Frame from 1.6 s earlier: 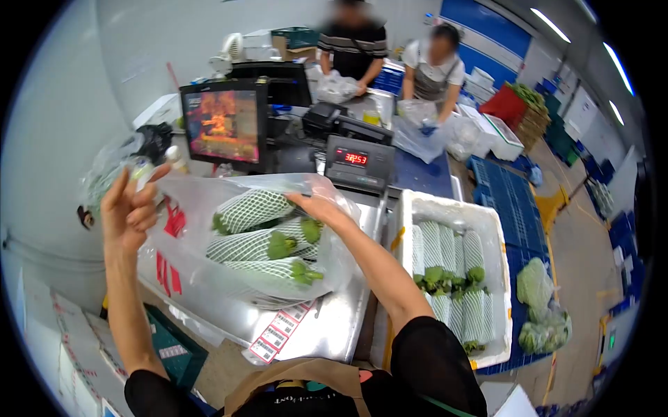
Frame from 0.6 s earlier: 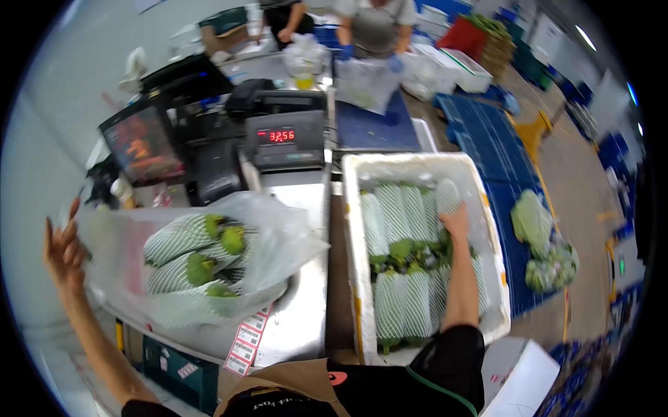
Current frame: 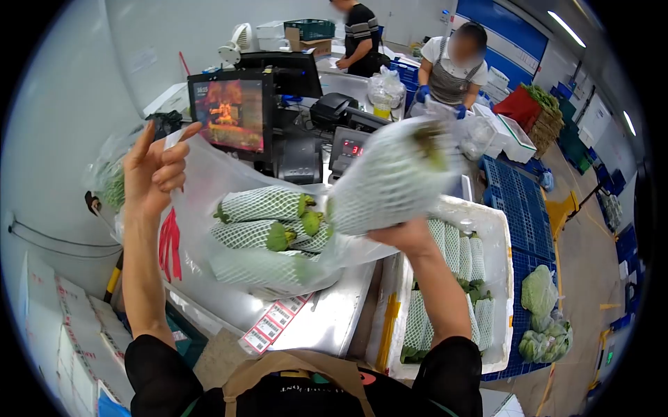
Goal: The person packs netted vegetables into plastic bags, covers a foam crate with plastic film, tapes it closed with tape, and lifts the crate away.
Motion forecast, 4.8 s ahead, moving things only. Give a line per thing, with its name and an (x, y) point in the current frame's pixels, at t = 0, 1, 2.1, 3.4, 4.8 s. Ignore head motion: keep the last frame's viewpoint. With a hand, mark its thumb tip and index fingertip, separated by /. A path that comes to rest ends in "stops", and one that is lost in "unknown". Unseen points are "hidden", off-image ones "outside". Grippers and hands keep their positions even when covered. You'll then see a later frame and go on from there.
translucent plastic bag with handles: (261, 227) (283, 238) (286, 241) (280, 244) (286, 244)
green eggplant in foam net: (391, 177) (320, 254) stops
green eggplant in foam net: (420, 250) (420, 250) (438, 231) (269, 276) (269, 276)
left hand: (149, 121)/(196, 124) (144, 157)/(168, 142) (133, 172)/(171, 162) (143, 172)/(185, 155) (152, 165)/(179, 147)
right hand: (364, 236)/(373, 172) (484, 238)/(495, 220) (449, 237)/(455, 233) (334, 272)/(336, 240) (445, 259)/(464, 244)

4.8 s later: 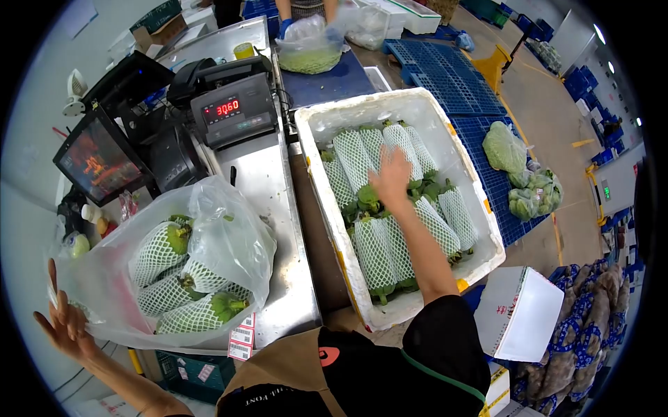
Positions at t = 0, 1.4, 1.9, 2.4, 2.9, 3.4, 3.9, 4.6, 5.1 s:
translucent plastic bag with handles: (177, 271) (132, 298) (132, 315) (101, 335) (77, 326) (86, 323) (95, 321) (114, 305) (126, 305)
green eggplant in foam net: (198, 315) (198, 315) (162, 314) hidden hidden hidden hidden hidden hidden
green eggplant in foam net: (355, 164) (131, 260) (121, 310) (128, 357) (96, 340) hidden hidden hidden hidden
left hand: (40, 309)/(48, 266) (31, 307)/(51, 275) (35, 326)/(54, 284) unknown
right hand: (373, 172)/(387, 146) (155, 265)/(135, 218) (273, 256)/(280, 216) (97, 191)/(75, 195) (18, 207)/(16, 206) unknown

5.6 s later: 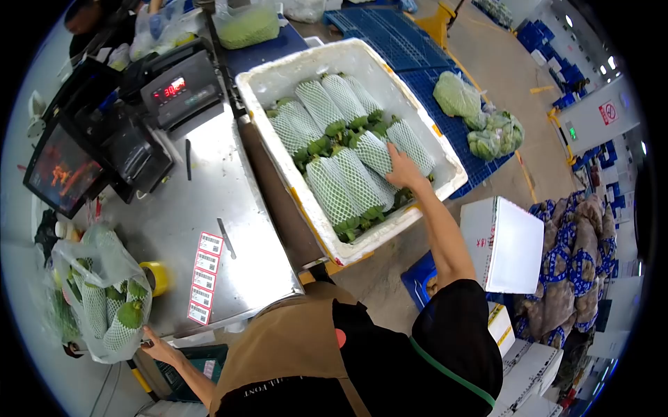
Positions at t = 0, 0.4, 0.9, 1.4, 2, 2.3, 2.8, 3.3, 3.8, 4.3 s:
translucent plastic bag with handles: (102, 297) (106, 296) (105, 286) (106, 282) (106, 281) (108, 279) (104, 276) (99, 288) (109, 296) (109, 296)
green eggplant in foam net: (374, 153) (388, 147) (391, 141) (385, 139) (385, 139) (385, 139) (385, 139) hidden hidden hidden
green eggplant in foam net: (331, 191) (331, 191) (331, 191) (334, 191) (343, 192) (372, 172) (372, 172) hidden hidden hidden
green eggplant in foam net: hidden hidden hidden hidden (319, 155) (325, 177) (335, 183) stops
left hand: (145, 326)/(143, 338) (143, 323)/(140, 334) (113, 305)/(124, 305) (114, 304)/(126, 306) (114, 300)/(125, 304) (115, 303)/(124, 305) (108, 296)/(119, 298) (113, 301)/(129, 295) (131, 334)/(139, 326) (215, 332)/(211, 328)
right hand: (388, 177)/(389, 143) (399, 160)/(402, 134) (390, 159)/(397, 135) (326, 164)/(321, 146) (342, 155)/(345, 138) (312, 175)/(308, 155) (317, 116)/(321, 96) (315, 119)/(310, 103) (275, 135)/(265, 125) (241, 295)/(228, 287)

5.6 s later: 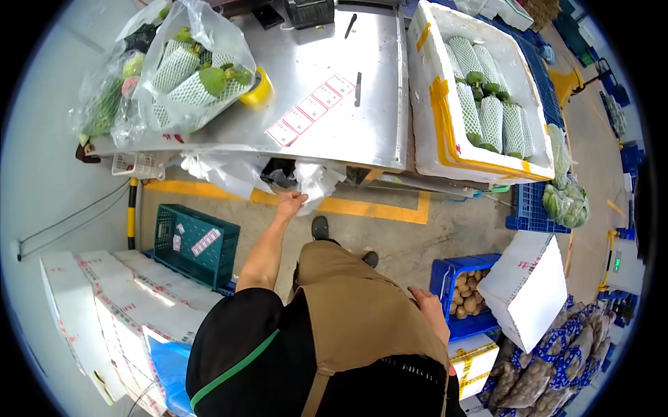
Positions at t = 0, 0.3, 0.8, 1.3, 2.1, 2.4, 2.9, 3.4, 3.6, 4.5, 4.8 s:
clear plastic film: (129, 120) (129, 120) (129, 120) (129, 120) (129, 120) (129, 120) (129, 120) (129, 120) (129, 122) (107, 81) outside
left hand: (306, 196)/(303, 197) (314, 200)/(315, 202) (322, 197)/(324, 200) (323, 201)/(324, 204) (277, 182)/(270, 182) (285, 175)/(280, 172) (256, 191)/(260, 191) (147, 132)/(141, 117) (143, 126)/(144, 121) (82, 71)/(79, 68) unknown
right hand: (413, 300)/(412, 288) (418, 296)/(415, 285) (353, 269)/(344, 260) (307, 193)/(303, 187) (298, 195)/(292, 191) (322, 206)/(319, 208) (309, 189)/(311, 191) (345, 245)/(350, 242) (313, 236)/(319, 230) (315, 219)/(321, 207) (220, 83)/outside

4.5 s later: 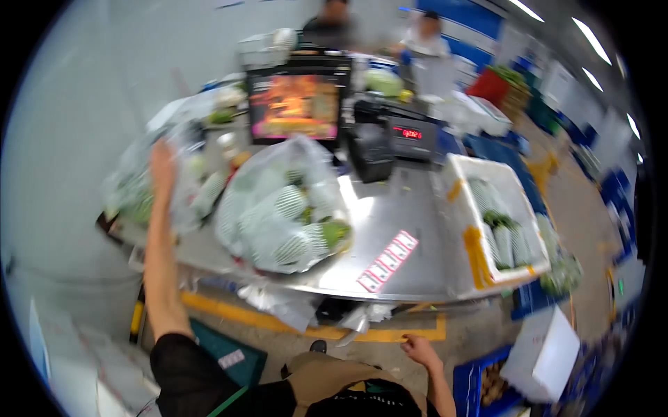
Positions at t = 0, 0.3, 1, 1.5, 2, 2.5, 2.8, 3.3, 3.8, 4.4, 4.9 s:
clear plastic film: (183, 177) (372, 136) (505, 290) (531, 284) (569, 272) (573, 299) (570, 293) (572, 270) (570, 241) (575, 237) (577, 209)
left hand: (170, 152)/(164, 144) (402, 121)/(398, 125) (568, 276)/(557, 271) (572, 231)/(566, 232) (593, 259)/(590, 263) (586, 282)/(585, 282) (581, 289)/(577, 292) (565, 245)/(562, 244) (565, 215)/(563, 216) (578, 207)/(576, 207) (575, 182)/(574, 183)
right hand: (404, 344)/(405, 336) (463, 272)/(496, 224) (546, 315)/(569, 268) (575, 275)/(576, 272) (588, 262)/(592, 245) (591, 298)/(591, 297) (587, 304)/(587, 304) (593, 269)/(592, 270) (590, 249)/(589, 250) (591, 247)/(590, 248) (594, 214)/(593, 214)

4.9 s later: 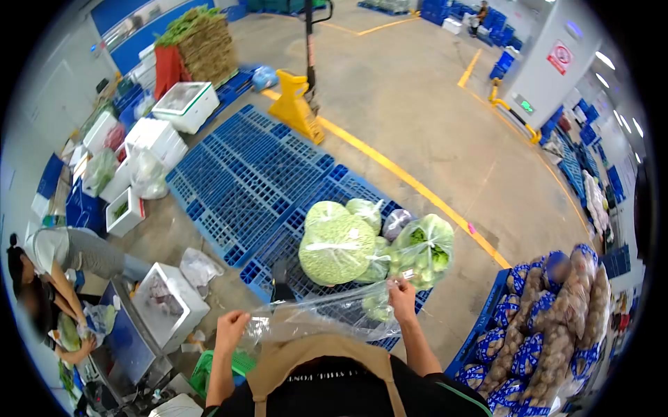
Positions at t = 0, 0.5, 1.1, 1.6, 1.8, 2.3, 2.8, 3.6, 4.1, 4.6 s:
clear plastic film: (318, 316) (296, 180) (363, 86) (369, 48) (368, 44) (351, 22) (313, 15) (279, 13) (252, 27) (229, 26)
left hand: (248, 315)/(248, 318) (257, 143)/(257, 144) (336, 68)/(335, 71) (343, 46)/(341, 49) (347, 37)/(346, 40) (333, 17)/(332, 19) (302, 10)/(300, 12) (266, 11)/(265, 13) (235, 10)/(234, 11) (223, 28)/(222, 29)
right hand: (391, 281)/(389, 281) (375, 209)/(375, 211) (397, 88)/(397, 90) (383, 41)/(383, 41) (383, 42)/(383, 43) (365, 22)/(366, 22) (321, 16)/(322, 16) (287, 11)/(287, 12) (273, 15)/(274, 15) (243, 9)/(243, 10)

